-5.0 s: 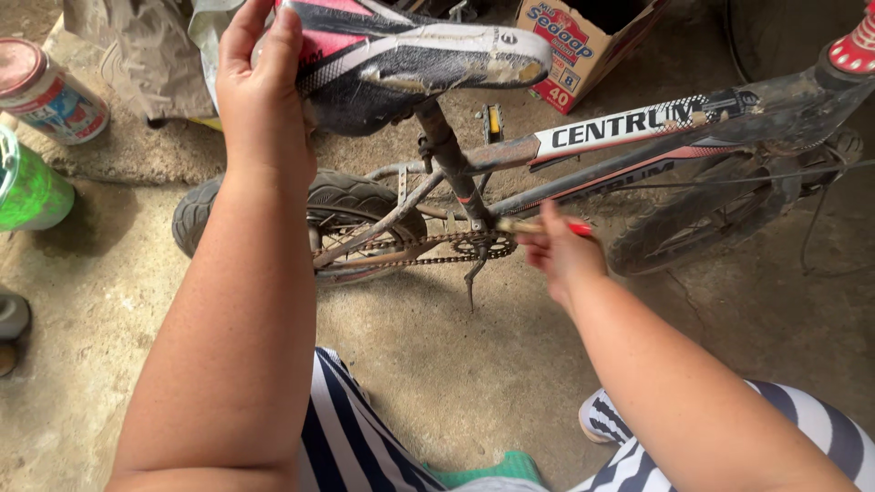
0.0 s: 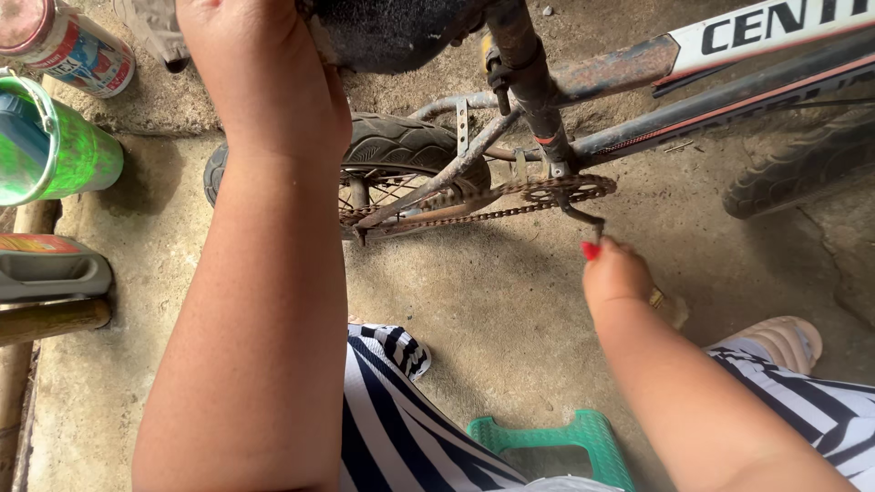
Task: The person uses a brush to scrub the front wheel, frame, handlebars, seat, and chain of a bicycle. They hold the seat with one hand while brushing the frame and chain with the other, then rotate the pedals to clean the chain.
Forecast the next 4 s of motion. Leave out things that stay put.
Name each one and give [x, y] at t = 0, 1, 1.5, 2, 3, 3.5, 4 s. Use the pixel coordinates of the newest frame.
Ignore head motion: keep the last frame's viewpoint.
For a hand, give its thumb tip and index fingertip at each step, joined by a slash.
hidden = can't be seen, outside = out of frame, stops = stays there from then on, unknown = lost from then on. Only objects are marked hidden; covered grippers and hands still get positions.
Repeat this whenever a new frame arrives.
wooden paintbrush with red-tipped handle: [636, 280] [631, 239] [613, 191] [624, 233] [611, 235] [621, 231] [627, 229]
right hand: [593, 257]/[594, 254] [615, 237]/[626, 245] [577, 195]/[609, 192] [591, 192]/[607, 184] [582, 192]/[591, 187] [599, 183]/[617, 173] [615, 175]/[626, 174]

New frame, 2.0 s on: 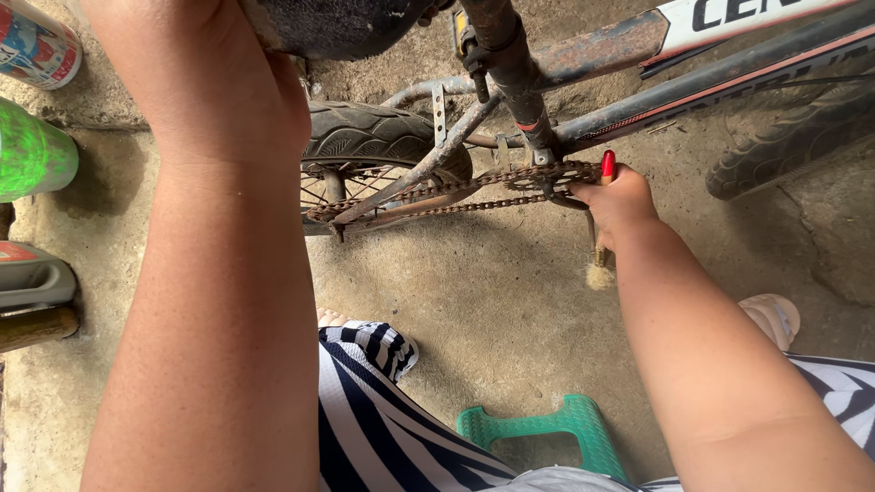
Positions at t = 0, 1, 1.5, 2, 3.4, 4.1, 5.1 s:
wooden paintbrush with red-tipped handle: [603, 225] [590, 228] [600, 223] [605, 222] [602, 229] [592, 224] [593, 208]
right hand: [570, 185]/[585, 177] [561, 185]/[570, 180] [578, 175]/[595, 166] [593, 167]/[604, 166] [571, 176]/[578, 178] [566, 173]/[570, 166] [574, 217]/[586, 223]

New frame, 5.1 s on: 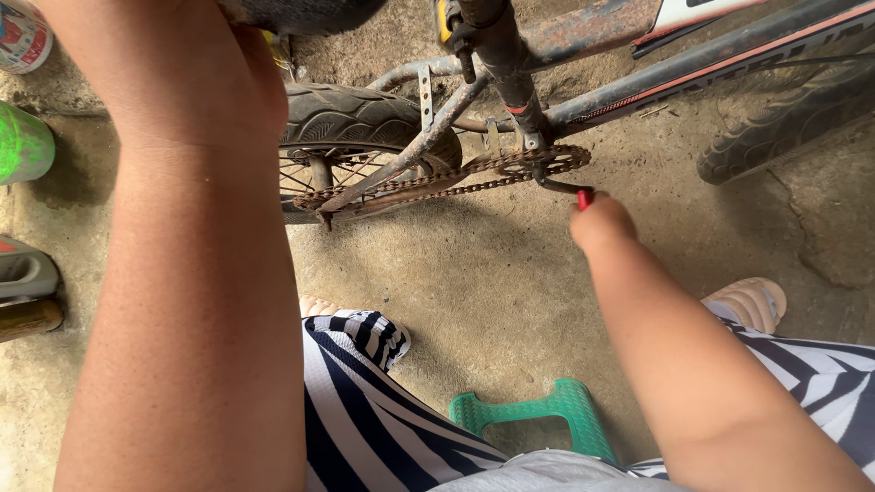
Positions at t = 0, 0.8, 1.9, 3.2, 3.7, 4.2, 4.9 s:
wooden paintbrush with red-tipped handle: [585, 205] [567, 216] [572, 227] [567, 158] [603, 132] [600, 162] [619, 212]
small Centrum child's bicycle: [555, 78] [560, 79] [584, 82] [525, 111] hidden hidden [568, 106]
right hand: [566, 214]/[579, 220] [559, 221]/[573, 216] [548, 236]/[577, 233] [578, 153]/[580, 147] [607, 147]/[610, 141] [620, 188]/[620, 170] [618, 209]/[618, 206]

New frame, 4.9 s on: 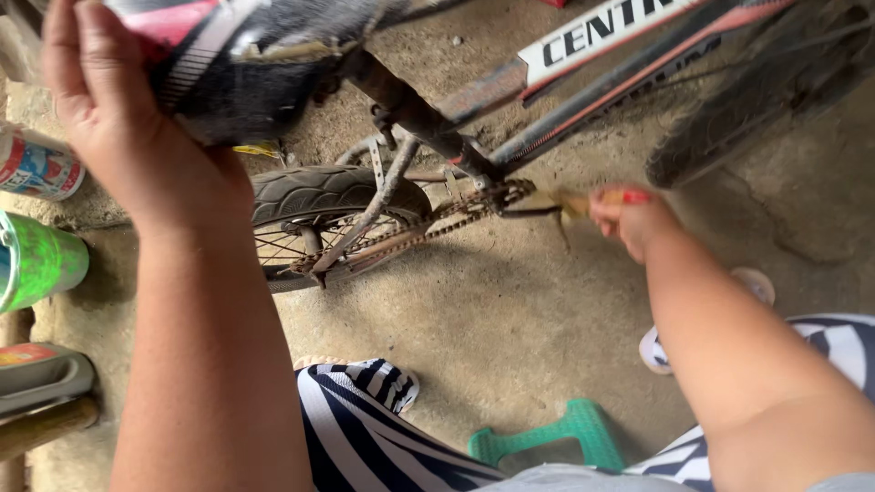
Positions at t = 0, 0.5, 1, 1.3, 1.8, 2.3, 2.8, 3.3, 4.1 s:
wooden paintbrush with red-tipped handle: [592, 204] [577, 182] [590, 167] [540, 169] [632, 126] [659, 60] outside [531, 61] [428, 180]
small Centrum child's bicycle: [492, 130] [501, 115] [489, 121] [489, 111] [480, 110] [475, 105] [483, 123] [462, 133] [466, 130]
left hand: [90, 27]/outside [91, 29]/outside [85, 29]/outside [93, 12]/outside [113, 17]/outside [97, 22]/outside [126, 35]/outside [126, 35]/outside [136, 33]/outside
right hand: [591, 202]/[590, 199] [582, 194]/[576, 182] [585, 172]/[589, 166] [559, 197]/[557, 184] [651, 173]/[645, 163] [630, 135]/[630, 138] [777, 14]/[777, 13] [493, 176]/[493, 169] [468, 262]/[447, 250]

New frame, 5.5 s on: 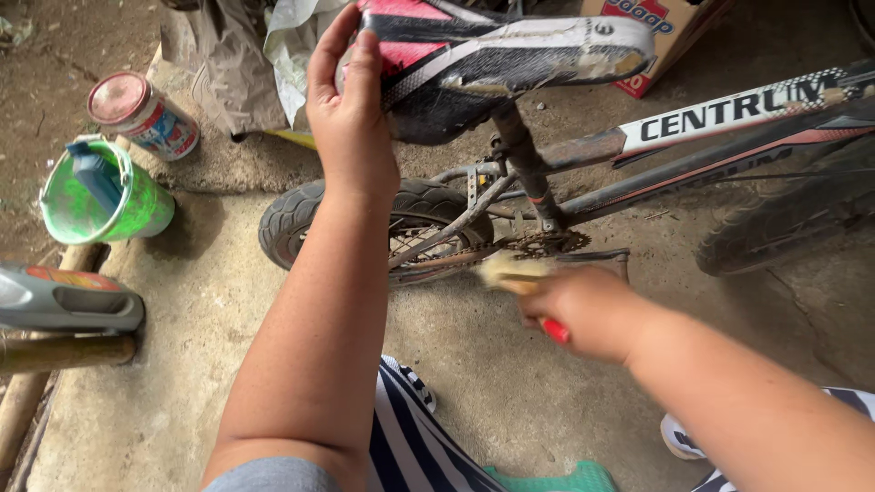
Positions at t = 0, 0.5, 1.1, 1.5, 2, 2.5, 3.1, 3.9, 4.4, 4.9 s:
wooden paintbrush with red-tipped handle: [522, 287] [539, 255] [558, 227] [579, 214] [584, 182] [545, 201] [505, 226] [525, 215] [587, 179] [689, 87]
small Centrum child's bicycle: [581, 174] [577, 167] [589, 170] [601, 166] [580, 164] [568, 172] [560, 181] [568, 182] [578, 182] [582, 181]
left hand: [360, 42]/[353, 8] [357, 38]/[348, 5] [359, 41]/[350, 11] [358, 38]/[349, 6] [358, 41]/[348, 8] [360, 45]/[350, 13] [369, 49]/[355, 17] [372, 52]/[361, 21] [371, 45]/[369, 16] [366, 46]/[358, 16]
right hand: [539, 314]/[528, 314] [556, 303]/[548, 298] [577, 294]/[562, 284] [556, 279]/[566, 269] [561, 227]/[563, 208] [523, 259]/[523, 249] [515, 268]/[511, 265] [535, 260]/[524, 257] [553, 247]/[555, 246] [667, 72]/[678, 74]

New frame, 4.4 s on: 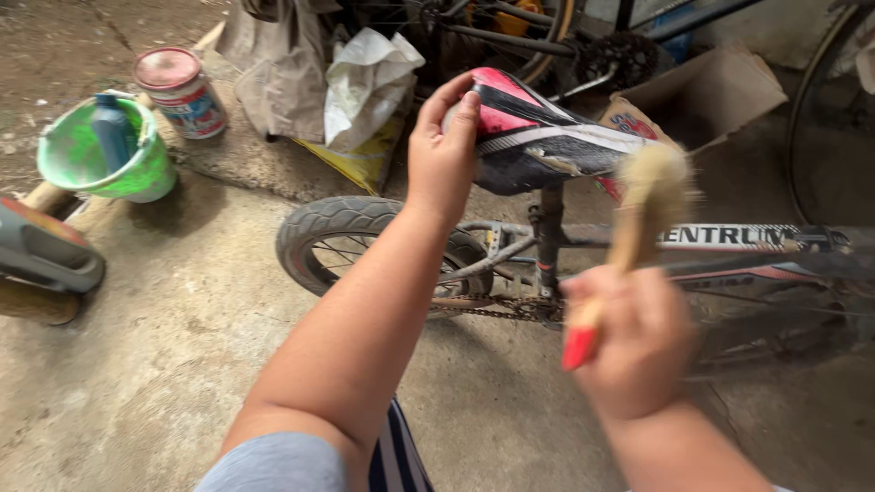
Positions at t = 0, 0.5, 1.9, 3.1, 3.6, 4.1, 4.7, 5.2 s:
wooden paintbrush with red-tipped handle: [625, 246] [726, 198] outside outside outside outside outside [762, 272]
left hand: [471, 99]/[472, 77] [469, 98]/[459, 74] [443, 93]/[436, 71] [429, 98]/[430, 74] [431, 94]/[431, 71] [422, 83]/[429, 63] stops
right hand: [581, 293]/[587, 291] [714, 184]/[720, 188] outside [848, 199]/[865, 192] [863, 293]/outside outside outside [733, 298]/[753, 297]

